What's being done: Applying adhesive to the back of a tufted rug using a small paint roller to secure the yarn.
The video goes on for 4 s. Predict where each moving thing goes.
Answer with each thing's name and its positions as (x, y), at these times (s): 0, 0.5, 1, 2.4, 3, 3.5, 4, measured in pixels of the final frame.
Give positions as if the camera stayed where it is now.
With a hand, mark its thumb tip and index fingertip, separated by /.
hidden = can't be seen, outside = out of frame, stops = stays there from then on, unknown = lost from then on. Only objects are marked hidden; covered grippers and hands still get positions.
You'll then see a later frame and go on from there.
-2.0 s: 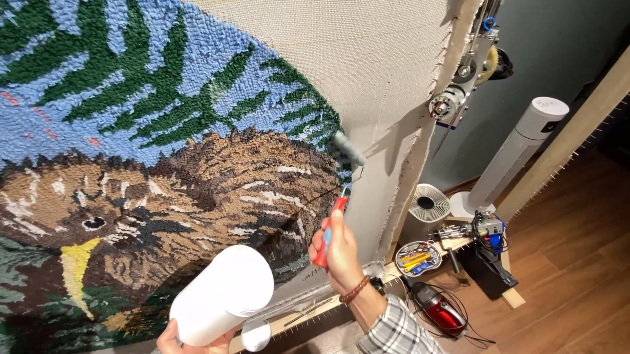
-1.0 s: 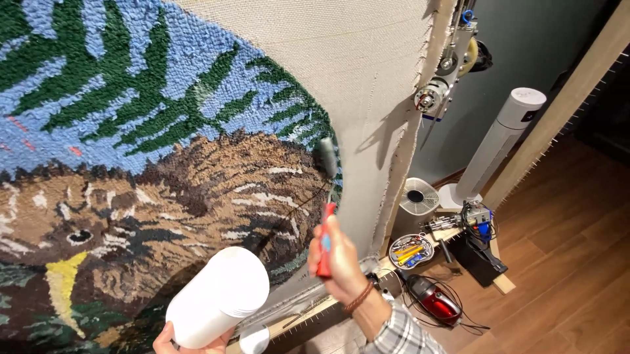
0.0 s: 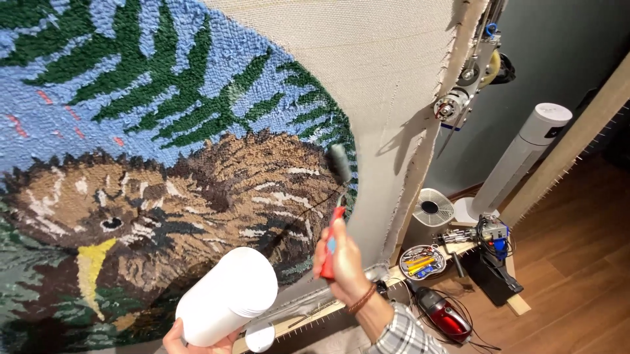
small paint roller with red handle: (340, 210) (356, 198) (324, 217) (339, 183) (332, 204) (343, 189) (340, 187)
left hand: (178, 317)/(188, 305) (169, 329)/(179, 315) (179, 315)/(191, 302) (179, 315)/(182, 311) (179, 315)/(187, 307) (189, 311)/(198, 299) (187, 313)/(197, 299)
right hand: (339, 220)/(321, 238) (355, 204)/(337, 219) (323, 228)/(303, 249) (334, 194)/(315, 214) (326, 215)/(316, 230) (338, 203)/(338, 213) (334, 202)/(333, 214)

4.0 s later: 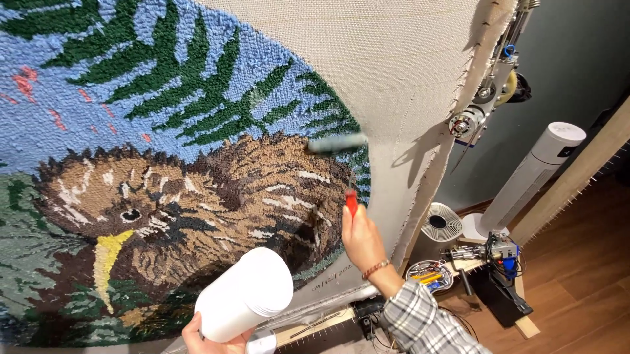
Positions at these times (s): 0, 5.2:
small paint roller with red handle: (351, 196) (334, 136)
right hand: (345, 210)/(343, 222) (325, 146)/(306, 162)

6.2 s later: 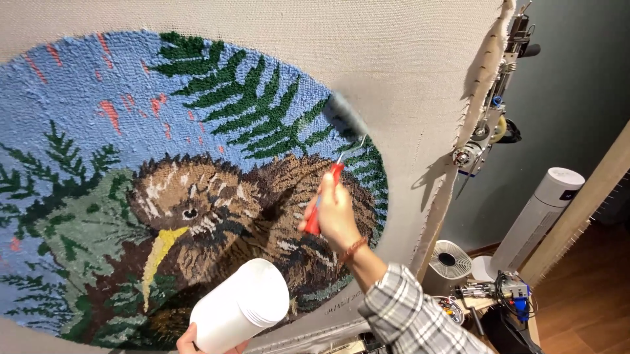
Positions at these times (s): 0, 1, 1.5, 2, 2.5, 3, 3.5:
small paint roller with red handle: (338, 167) (321, 187) (333, 181) (336, 175) (333, 178) (352, 205) (331, 131)
right hand: (329, 173)/(314, 195) (311, 197)/(303, 212) (325, 192)/(324, 203) (330, 188)/(328, 201) (328, 187)/(328, 199) (348, 219)/(353, 226) (327, 148)/(333, 156)

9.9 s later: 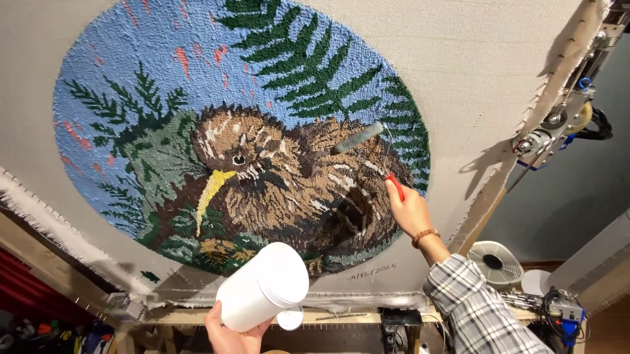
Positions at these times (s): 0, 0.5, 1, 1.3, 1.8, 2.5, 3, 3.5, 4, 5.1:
small paint roller with red handle: (391, 177) (384, 265) (393, 233) (343, 280) (392, 245) (338, 243) (355, 265) (378, 275) (309, 248) (327, 253)
white plastic adhesive jar: (263, 287) (244, 270) (238, 264) (220, 272) (231, 270) (291, 282) (304, 283) (260, 288) (246, 293) (216, 294)
left hand: (214, 301)/(231, 287) (199, 276)/(213, 264) (191, 266)/(214, 252) (173, 272)/(198, 259) (183, 273)/(211, 262) (242, 274)/(267, 268) (280, 319)/(273, 259) (256, 316)/(248, 264) (241, 322)/(232, 271) (212, 326)/(195, 277)
right hand: (387, 183)/(392, 206) (381, 272)/(377, 296) (392, 237)/(377, 259) (343, 281)/(338, 309) (393, 248)/(375, 270) (310, 289)/(305, 283) (331, 290)/(321, 296) (376, 287)/(385, 293) (312, 259)/(321, 255) (328, 262)/(337, 260)

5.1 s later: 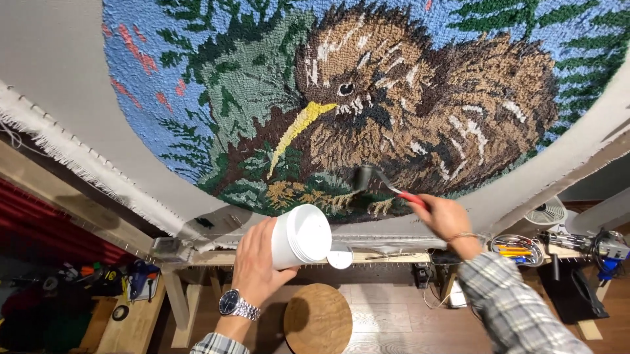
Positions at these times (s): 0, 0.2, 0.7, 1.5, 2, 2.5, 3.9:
small paint roller with red handle: (404, 195) (454, 200) (390, 202) (429, 217) (415, 225) (415, 227) (415, 205)
white plastic adhesive jar: (297, 238) (296, 240) (303, 240) (311, 241) (318, 237) (321, 233) (318, 231)
left hand: (296, 269)/(274, 221) (293, 272)/(273, 224) (300, 271)/(280, 224) (308, 272)/(286, 223) (314, 269)/(295, 219) (315, 263)/(299, 213) (313, 259)/(298, 210)
right hand: (408, 205)/(412, 202) (461, 211)/(467, 210) (394, 210)/(400, 205) (432, 227)/(434, 225) (418, 233)/(422, 235) (416, 235)/(411, 245) (417, 215)/(407, 219)

